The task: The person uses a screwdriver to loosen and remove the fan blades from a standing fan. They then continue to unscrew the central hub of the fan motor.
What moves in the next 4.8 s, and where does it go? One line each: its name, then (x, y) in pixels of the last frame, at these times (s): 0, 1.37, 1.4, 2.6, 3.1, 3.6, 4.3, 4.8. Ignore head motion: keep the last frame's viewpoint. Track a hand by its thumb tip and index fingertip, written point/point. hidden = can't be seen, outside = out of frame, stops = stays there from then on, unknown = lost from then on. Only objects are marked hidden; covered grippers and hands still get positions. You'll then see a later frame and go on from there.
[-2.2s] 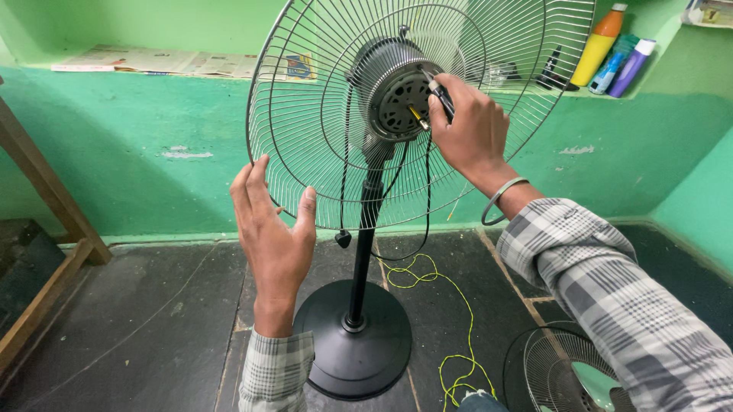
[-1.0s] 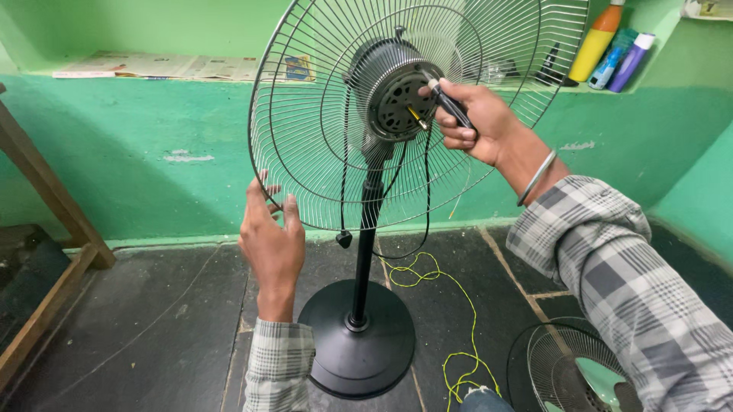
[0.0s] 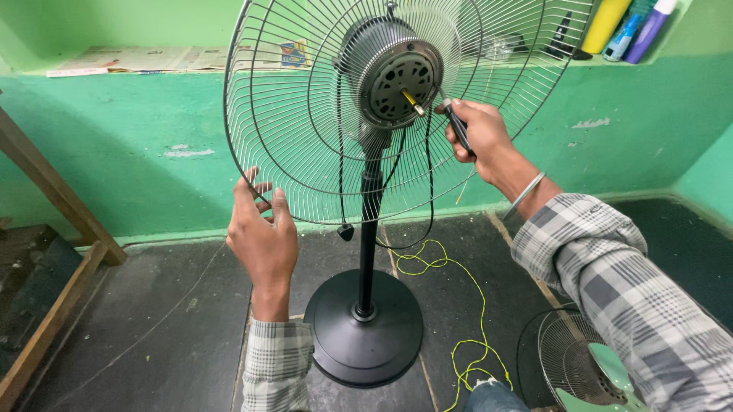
black-handled screwdriver: (454, 119) (458, 105) (459, 105) (457, 111) (451, 105) (451, 100) (456, 104) (459, 101)
left hand: (279, 192)/(253, 169) (283, 193)/(255, 173) (283, 193)/(255, 173) (275, 195)/(251, 170) (280, 198)/(264, 170) (282, 201)/(265, 173) (291, 192)/(239, 161) (293, 191)/(241, 161)
right hand: (458, 101)/(439, 113) (443, 104)/(444, 101) (443, 104)/(445, 101) (457, 94)/(448, 109) (451, 93)/(441, 107) (440, 102)/(463, 113) (438, 105)/(465, 107) (442, 100)/(468, 116)

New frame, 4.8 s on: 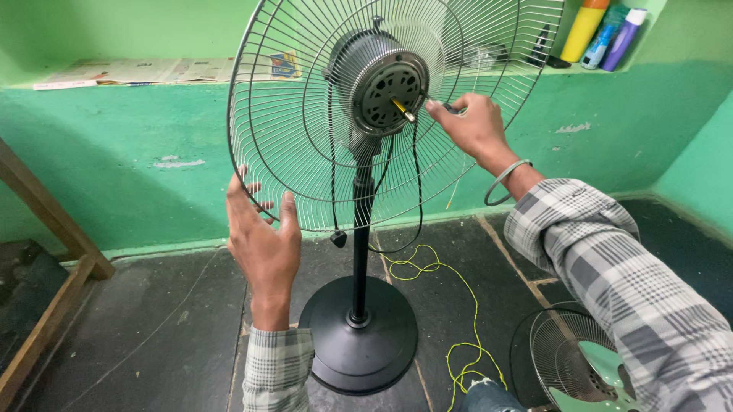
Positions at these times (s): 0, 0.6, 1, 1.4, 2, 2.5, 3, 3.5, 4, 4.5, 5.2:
black-handled screwdriver: (447, 108) (445, 109) (441, 111) (442, 112) (446, 110) (447, 112) (443, 115) (447, 111) (446, 111) (442, 110) (422, 136)
right hand: (431, 106)/(455, 121) (437, 103)/(449, 127) (440, 102)/(447, 134) (442, 97)/(447, 130) (436, 105)/(455, 126) (432, 108)/(453, 129) (439, 104)/(450, 133) (434, 107)/(453, 125) (429, 108)/(450, 124) (438, 100)/(447, 133) (428, 106)/(437, 139)

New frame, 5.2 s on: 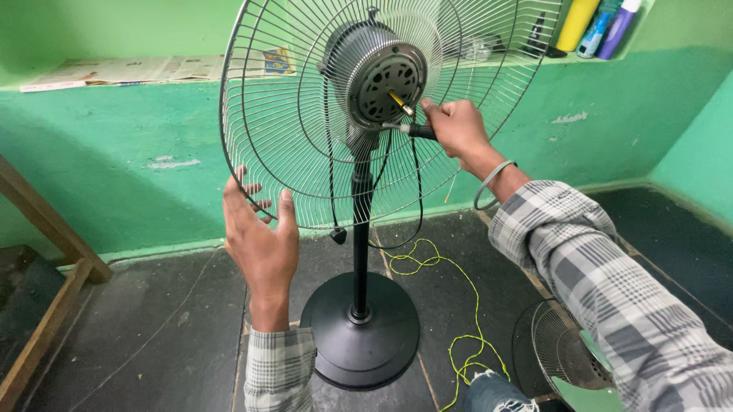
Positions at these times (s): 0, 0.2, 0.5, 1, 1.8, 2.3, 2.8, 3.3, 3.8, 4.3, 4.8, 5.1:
black-handled screwdriver: (419, 130) (423, 134) (435, 153) (437, 118) (436, 118) (434, 120) (436, 118) (435, 119) (443, 106) (446, 102) stops
right hand: (424, 99)/(434, 133) (440, 107)/(421, 153) (437, 130)/(429, 161) (436, 105)/(428, 127) (442, 106)/(427, 128) (440, 105)/(425, 128) (443, 103)/(427, 124) (441, 105)/(427, 126) (430, 107)/(451, 103) (432, 104)/(456, 106) (436, 94)/(440, 113) (430, 97)/(453, 107)

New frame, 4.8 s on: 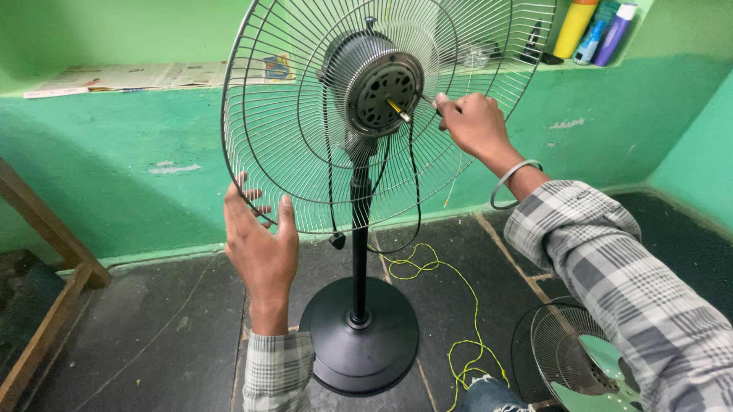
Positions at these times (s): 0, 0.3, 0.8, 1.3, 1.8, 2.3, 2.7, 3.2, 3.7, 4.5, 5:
right hand: (433, 98)/(437, 117) (428, 101)/(450, 111) (434, 102)/(455, 121) (427, 112)/(452, 114) (432, 102)/(454, 129) (430, 102)/(453, 114) (436, 95)/(444, 135) (423, 106)/(445, 118) (438, 106)/(447, 116) (436, 101)/(431, 121) (429, 104)/(440, 115)

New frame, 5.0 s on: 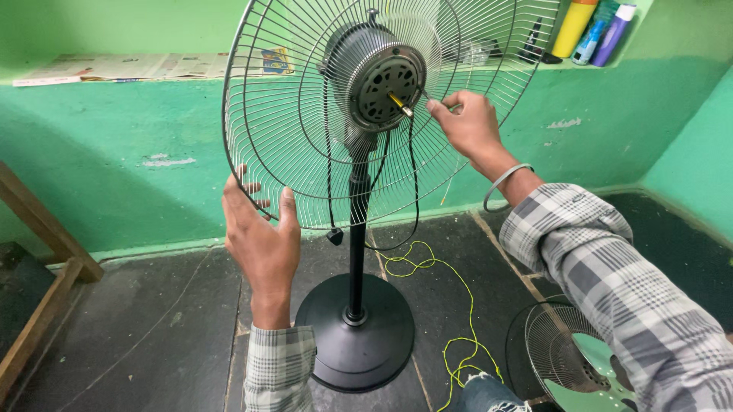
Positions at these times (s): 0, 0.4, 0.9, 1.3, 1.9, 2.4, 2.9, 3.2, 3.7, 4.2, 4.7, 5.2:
black-handled screwdriver: (446, 108) (445, 108) (440, 109) (440, 110) (445, 106) (442, 106) (440, 107) (436, 120) stops
right hand: (430, 100)/(442, 112) (430, 101)/(446, 120) (434, 100)/(441, 130) (436, 100)/(438, 127) (429, 102)/(440, 125) (432, 99)/(436, 125) (426, 99)/(437, 119) (426, 101)/(429, 127) (447, 98)/(434, 127) (439, 98)/(429, 119) stops

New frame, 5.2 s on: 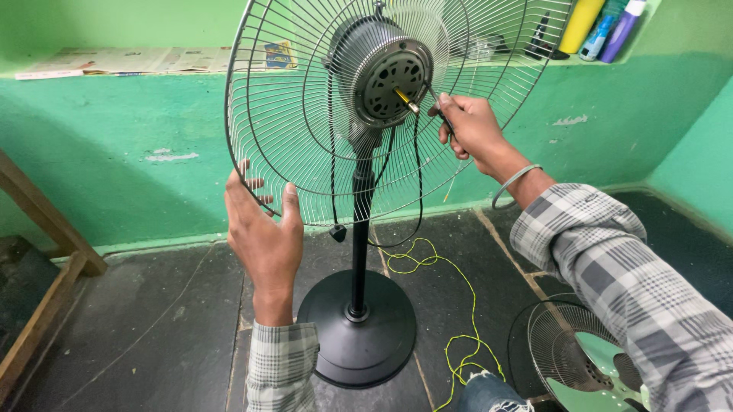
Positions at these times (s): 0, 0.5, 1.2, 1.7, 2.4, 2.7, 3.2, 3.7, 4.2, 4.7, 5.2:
black-handled screwdriver: (443, 117) (443, 109) (449, 102) (452, 102) (452, 98) (455, 95) (445, 117) (452, 106) (454, 106) (453, 102) (444, 110)
right hand: (443, 95)/(432, 116) (442, 94)/(434, 115) (442, 99)/(448, 118) (436, 99)/(450, 111) (441, 94)/(447, 111) (430, 96)/(449, 104) (446, 101)/(433, 121) (440, 102)/(436, 104) (443, 102)/(438, 106) (441, 98)/(443, 105) (441, 94)/(441, 125)

